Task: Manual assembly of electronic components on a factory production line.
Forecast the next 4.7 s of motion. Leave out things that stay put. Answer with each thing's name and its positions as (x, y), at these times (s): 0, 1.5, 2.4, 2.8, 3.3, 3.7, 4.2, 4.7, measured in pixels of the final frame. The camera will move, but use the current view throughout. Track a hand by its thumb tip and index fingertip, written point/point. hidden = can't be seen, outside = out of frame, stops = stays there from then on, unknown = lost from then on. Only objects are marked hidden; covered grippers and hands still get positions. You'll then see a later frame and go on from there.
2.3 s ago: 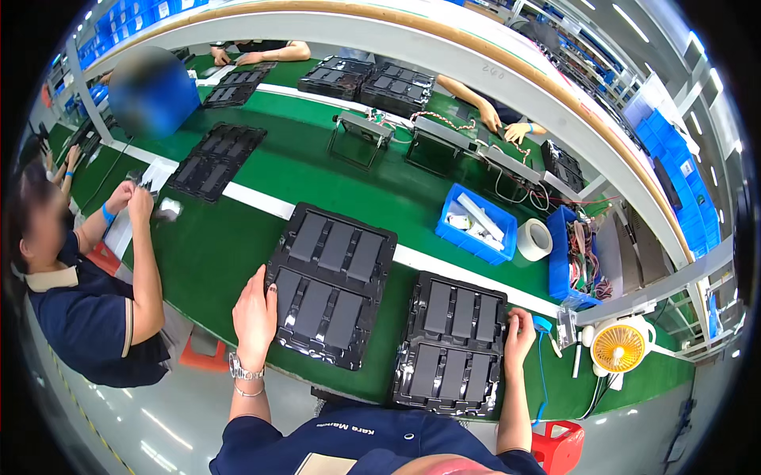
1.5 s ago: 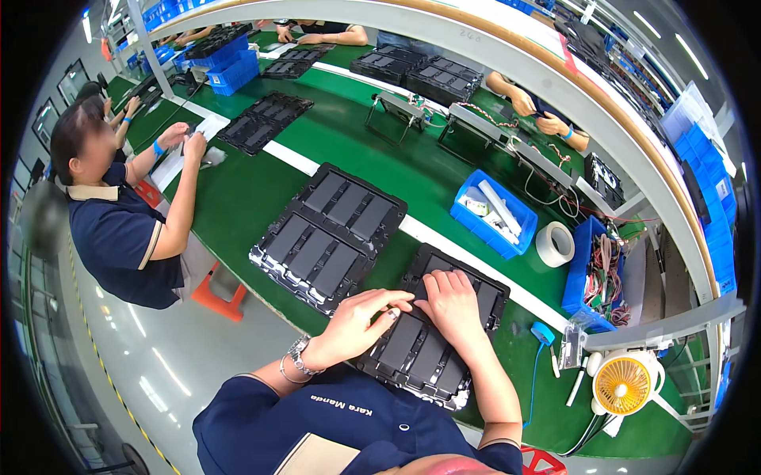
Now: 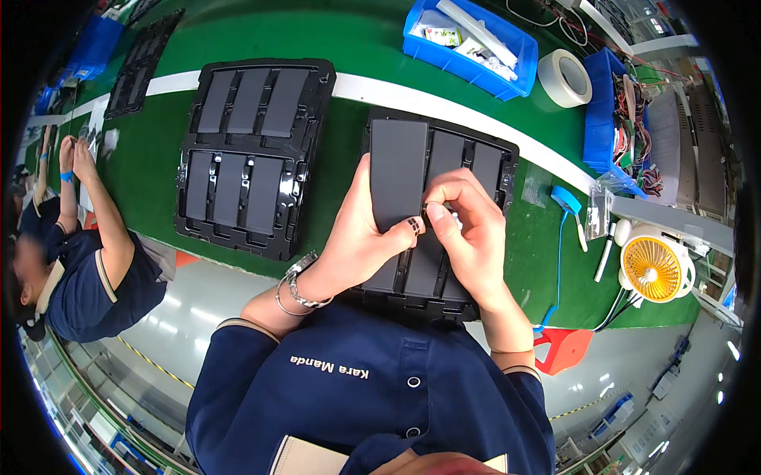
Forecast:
flat black battery: hidden hidden (439, 172) (422, 175) (408, 176) (411, 177) (415, 181) (438, 219)
left hand: (413, 224)/(404, 162) (418, 230)/(418, 176) (388, 195)/(388, 150) (396, 178)/(421, 164) (421, 222)/(410, 172) (425, 229)/(405, 177) (429, 233)/(410, 179) (434, 221)/(462, 254)
right hand: (428, 209)/(432, 207) (441, 205)/(437, 197) (444, 198)/(446, 160) (426, 224)/(427, 212) (433, 212)/(433, 218) (437, 212)/(435, 212) (438, 216)/(439, 220) (459, 186)/(459, 190)

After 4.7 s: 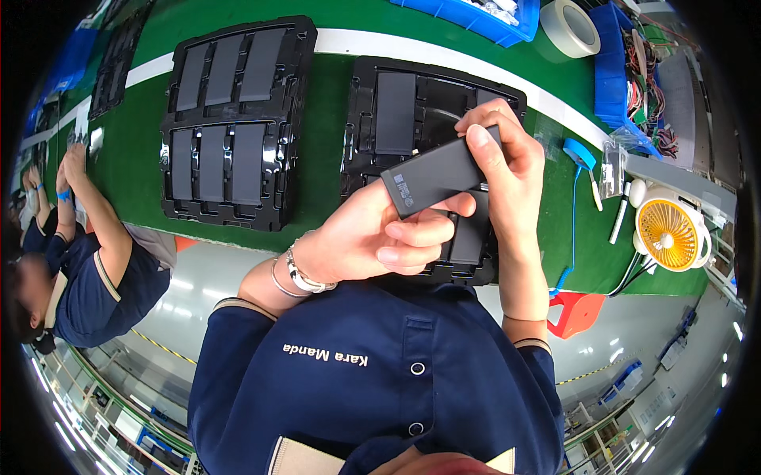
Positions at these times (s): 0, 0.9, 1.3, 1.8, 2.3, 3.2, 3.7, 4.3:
flat black battery: (440, 172) (452, 119) stops
flat black battery: (491, 116) (491, 116) (505, 127) (426, 128) (419, 127) (423, 137) (450, 179) (495, 135)
left hand: (435, 175)/(470, 211) (383, 153)/(396, 112) (391, 152)/(402, 112) (407, 156)/(439, 135) (437, 180)/(424, 132) (432, 193)/(409, 138) (431, 181)/(473, 223) (398, 231)/(405, 190)
right hand: (461, 134)/(462, 140) (490, 97)/(495, 66) (508, 146)/(517, 133) (474, 158)/(481, 151) (448, 164)/(450, 166) (441, 174)/(443, 179) (475, 145)/(483, 163) (528, 120)/(517, 93)

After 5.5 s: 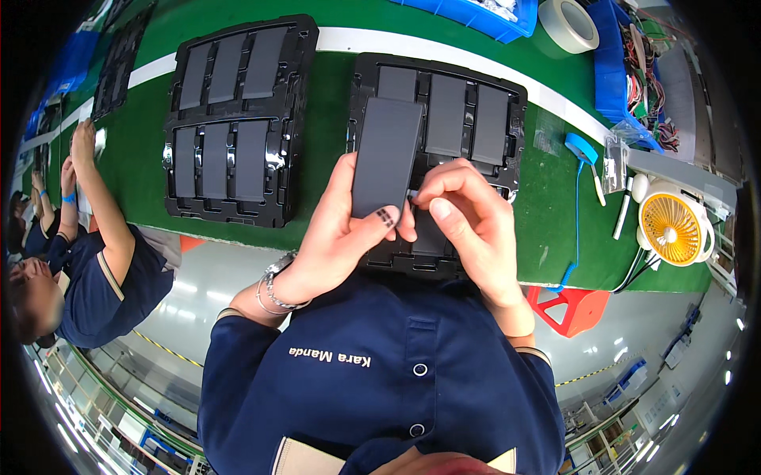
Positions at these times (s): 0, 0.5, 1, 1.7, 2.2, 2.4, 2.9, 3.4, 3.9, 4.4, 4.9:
flat black battery: (386, 158) (406, 151) (413, 154) (419, 157) (447, 205) (441, 205) (384, 208) stops
flat black battery: (430, 232) hidden hidden hidden hidden hidden (430, 214) (403, 213) (395, 202) (410, 192) (408, 189)
left hand: (390, 209)/(388, 162) (414, 208)/(400, 155) (420, 215)/(399, 158) (420, 214)/(400, 156) (431, 207)/(468, 251) (426, 209)/(467, 242) (370, 250)/(352, 175) (381, 216)/(412, 201) (416, 248)/(390, 179) (425, 236)/(401, 170) (427, 242)/(404, 170)
right hand: (431, 203)/(427, 199) (431, 197)/(436, 196) (437, 197)/(431, 195) (436, 198)/(440, 200) (475, 167)/(482, 182) (468, 170)/(476, 181) (433, 255)/(434, 212) (407, 265)/(416, 259) (432, 238)/(431, 240) (442, 231)/(445, 227) (440, 230)/(439, 234)

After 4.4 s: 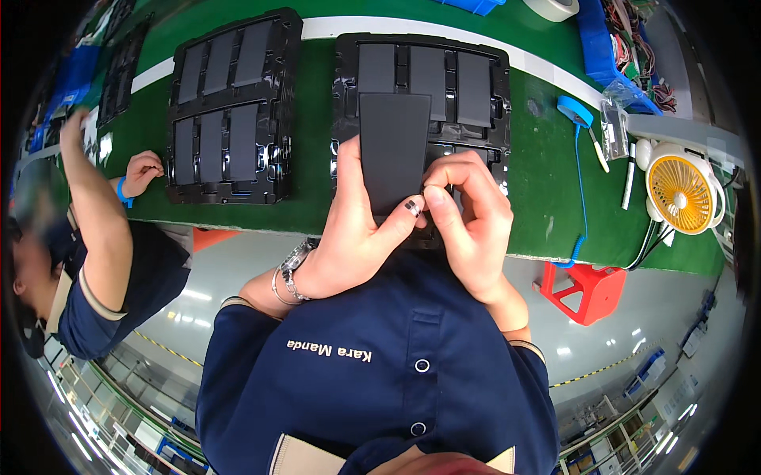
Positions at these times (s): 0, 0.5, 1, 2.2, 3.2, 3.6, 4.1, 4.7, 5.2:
flat black battery: (394, 153) (394, 151) (402, 153) (425, 183) stops
flat black battery: hidden hidden (461, 199) (468, 188) (361, 144) (374, 152) (372, 156) (374, 155) (406, 190)
left hand: (412, 197)/(382, 132) (414, 203)/(385, 131) (404, 189)/(407, 142) (346, 166)/(353, 137) (387, 180)/(378, 134) (398, 198)/(375, 139) (397, 201)/(370, 143) (397, 197)/(376, 145) (413, 189)/(425, 230)
right hand: (428, 189)/(432, 186) (424, 186)/(425, 191) (456, 151)/(446, 107) (475, 183)/(478, 136) (426, 176)/(425, 169) (408, 182)/(414, 182) (408, 184)/(405, 184) (407, 187)/(406, 182) (438, 156)/(438, 167)

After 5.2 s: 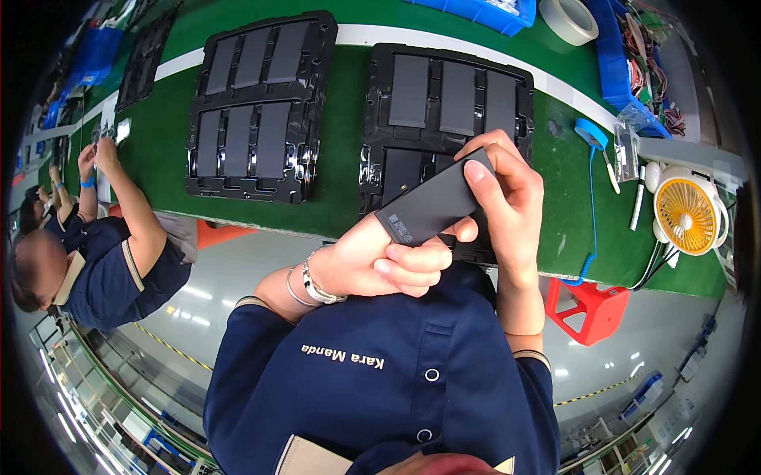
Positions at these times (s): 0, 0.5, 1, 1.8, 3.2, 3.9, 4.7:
flat black battery: (409, 90) (409, 90) (409, 90) (410, 65) (219, 69) stops
flat black battery: (458, 97) (458, 97) (458, 97) (459, 78) (249, 61) stops
flat black battery: (501, 106) (501, 106) (501, 106) (497, 95) (284, 55) stops
flat black battery: (401, 172) (401, 172) (401, 172) (394, 182) (205, 147) stops
flat black battery: (448, 194) (448, 194) (448, 194) (444, 193) (236, 145) stops
flat black battery: (435, 198) (483, 181) (490, 204) (488, 207) (270, 143) stops
black plastic six-slot tray: (448, 147) (448, 147) (448, 147) (441, 139) (251, 108) stops
flat black battery: hidden hidden hidden hidden (409, 95) (409, 95) (428, 64)
left hand: (443, 197)/(454, 237) (418, 196)/(418, 163) (382, 181)/(359, 147) (356, 177)/(338, 120) (201, 144)/(194, 140) (199, 143)/(189, 136) (438, 87)/(442, 109)
right hand: (468, 168)/(466, 179) (511, 162)/(510, 133) (509, 180)/(506, 158) (554, 170)/(553, 141) (545, 98)/(547, 86) (512, 109)/(511, 93) (467, 60)/(470, 50)

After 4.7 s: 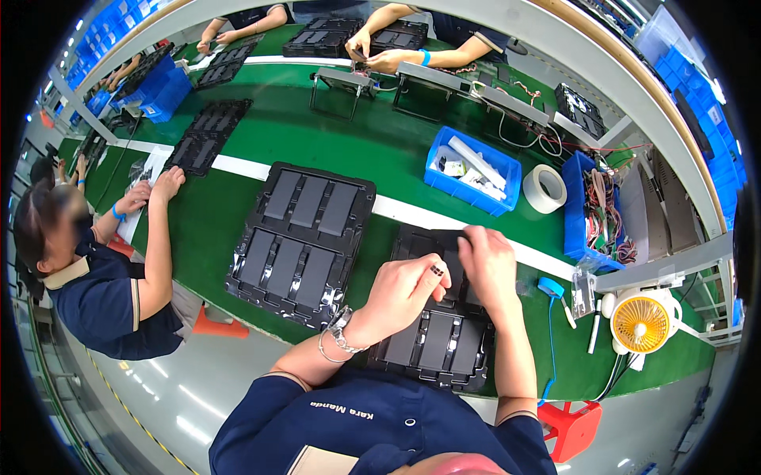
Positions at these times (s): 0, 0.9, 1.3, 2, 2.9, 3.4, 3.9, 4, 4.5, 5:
flat black battery: (438, 246) (430, 251) (434, 262) (419, 267) (423, 271) stops
left hand: (444, 269)/(443, 282) (444, 279)/(438, 242) (439, 291)/(431, 249) (430, 298)/(420, 257) (434, 299)/(419, 269) (432, 303)/(416, 269) (428, 306)/(419, 273) (426, 306)/(417, 273) (432, 304)/(417, 270) (433, 303)/(420, 273)
right hand: (464, 244)/(467, 238) (456, 277)/(454, 277) (449, 284)/(449, 288) (444, 286)/(442, 290) (441, 290)/(439, 293) (439, 290)/(437, 294) (440, 292)/(438, 297) stops

